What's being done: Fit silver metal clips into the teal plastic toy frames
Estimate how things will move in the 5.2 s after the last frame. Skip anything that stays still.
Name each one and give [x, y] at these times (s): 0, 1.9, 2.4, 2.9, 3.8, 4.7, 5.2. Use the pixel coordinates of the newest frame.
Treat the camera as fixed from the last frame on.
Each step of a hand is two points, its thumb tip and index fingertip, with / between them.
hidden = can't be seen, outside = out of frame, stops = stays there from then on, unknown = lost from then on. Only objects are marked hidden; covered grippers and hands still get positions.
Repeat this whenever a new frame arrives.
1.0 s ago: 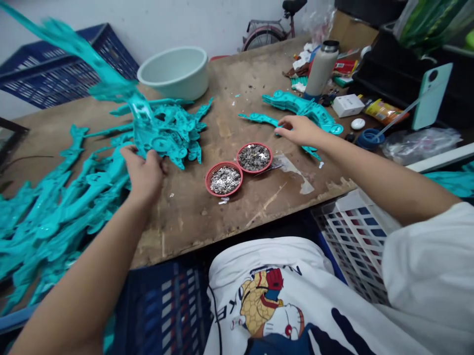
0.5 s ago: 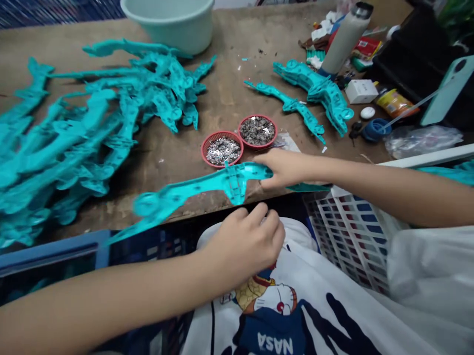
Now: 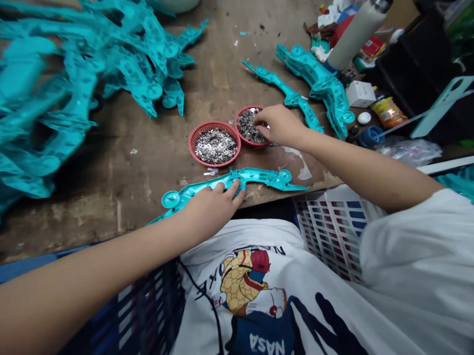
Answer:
teal plastic toy frame: [233, 178] [252, 174] stops
right hand: [258, 129]/[250, 130] [264, 175]/[264, 174] [264, 176]/[262, 176] [264, 171]/[257, 171] [260, 170]/[252, 172] [267, 153]/[272, 154] [273, 141]/[275, 143]

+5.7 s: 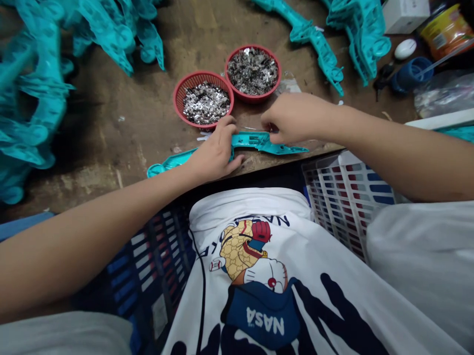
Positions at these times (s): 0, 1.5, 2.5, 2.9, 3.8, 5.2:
teal plastic toy frame: [238, 141] [249, 141] [247, 142] [247, 143] outside [298, 14]
small thin metal screwdriver: [256, 129] [268, 98] [256, 117] stops
left hand: [238, 156]/[245, 128] [237, 161]/[254, 137] [238, 157]/[250, 140] [239, 155]/[249, 142] [132, 45]/[141, 17] [148, 22]/[161, 10]
right hand: [267, 136]/[266, 133] [260, 121]/[258, 121] [268, 123]/[264, 124] [258, 138]/[253, 135] [317, 28]/[326, 8] outside

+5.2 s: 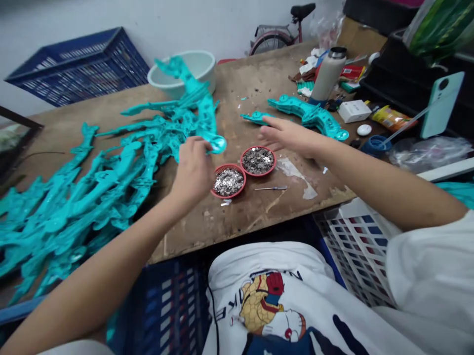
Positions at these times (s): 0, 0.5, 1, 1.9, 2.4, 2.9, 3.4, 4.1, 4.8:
teal plastic toy frame: [200, 101] [252, 212] [251, 208] stops
left hand: [208, 156]/[214, 150] [232, 223]/[250, 203] [240, 216]/[255, 208] [237, 186]/[233, 192] [233, 189]/[235, 193] [233, 190]/[240, 190] [232, 192]/[237, 192] [232, 194]/[237, 194] [236, 198]/[238, 191]
right hand: [252, 131]/[253, 128] [273, 237]/[272, 217] [278, 182]/[281, 183] [265, 163]/[264, 164] [265, 160]/[264, 160] [269, 164]/[263, 161] [267, 160]/[263, 160] [259, 167]/[263, 169] [280, 205]/[282, 212]

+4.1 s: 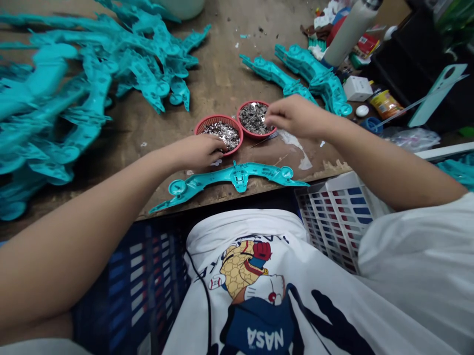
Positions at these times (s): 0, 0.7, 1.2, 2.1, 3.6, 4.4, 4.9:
teal plastic toy frame: [238, 176] [238, 174] [233, 169] [235, 171] [238, 171] [256, 172] [256, 172]
left hand: [221, 154]/[225, 157] [225, 159]/[226, 153] [219, 151]/[220, 156] [216, 141]/[221, 147] [211, 137]/[208, 130] [228, 144]/[224, 137] [243, 154]/[234, 154]
right hand: [261, 123]/[262, 129] [273, 172]/[274, 180] [265, 157]/[261, 160] [260, 165]/[263, 168] [259, 163]/[258, 161] [248, 154]/[244, 152] [241, 164]/[237, 162]

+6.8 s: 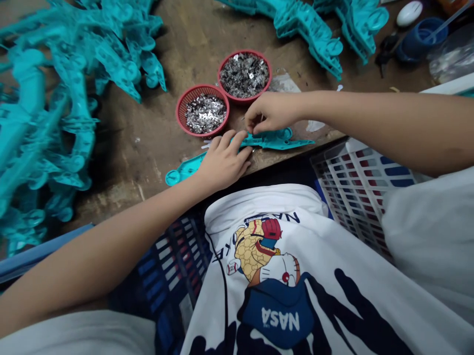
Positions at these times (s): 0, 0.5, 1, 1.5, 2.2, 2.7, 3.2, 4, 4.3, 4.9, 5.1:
teal plastic toy frame: [243, 142] [238, 143] [238, 142] [238, 143] [234, 149] [234, 149] [246, 144] stops
left hand: [244, 162]/[252, 154] [250, 167]/[253, 163] [253, 168]/[250, 171] [251, 160]/[247, 167] [244, 116]/[232, 132] [244, 133]/[239, 147] [241, 164]/[252, 143] stops
right hand: [254, 133]/[249, 136] [244, 135]/[251, 138] [251, 134]/[249, 135] [229, 119]/[227, 112] [234, 125]/[229, 130] [236, 123]/[238, 127] [245, 138]/[254, 135] [247, 141]/[257, 137] [248, 138]/[253, 137] stops

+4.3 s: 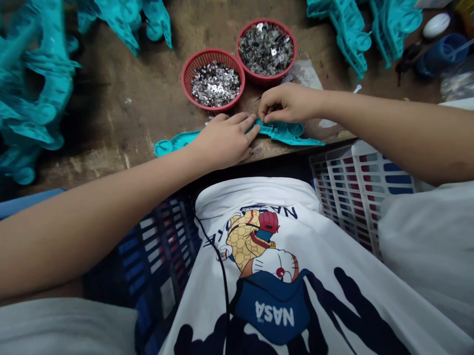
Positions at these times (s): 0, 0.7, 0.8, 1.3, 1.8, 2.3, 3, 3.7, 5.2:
teal plastic toy frame: [255, 129] [256, 129] [256, 128] [247, 127] [245, 128] [243, 127] [247, 129] [250, 127] [242, 133]
small thin metal screwdriver: hidden hidden hidden [262, 95] [268, 107] [255, 117] [256, 123] [270, 83] hidden
left hand: [248, 148]/[262, 129] [247, 148]/[263, 129] [247, 148]/[262, 128] [240, 133]/[242, 133] [239, 132]/[239, 132] [237, 132]/[239, 122] [240, 129]/[246, 128] [242, 131]/[248, 129] [241, 138]/[238, 133]
right hand: [259, 121]/[261, 122] [261, 121]/[258, 124] [261, 121]/[259, 122] [280, 98]/[279, 100] [274, 104]/[279, 106] [267, 119]/[263, 119] [269, 117]/[266, 127] [271, 89]/[257, 89] [273, 98]/[271, 100]

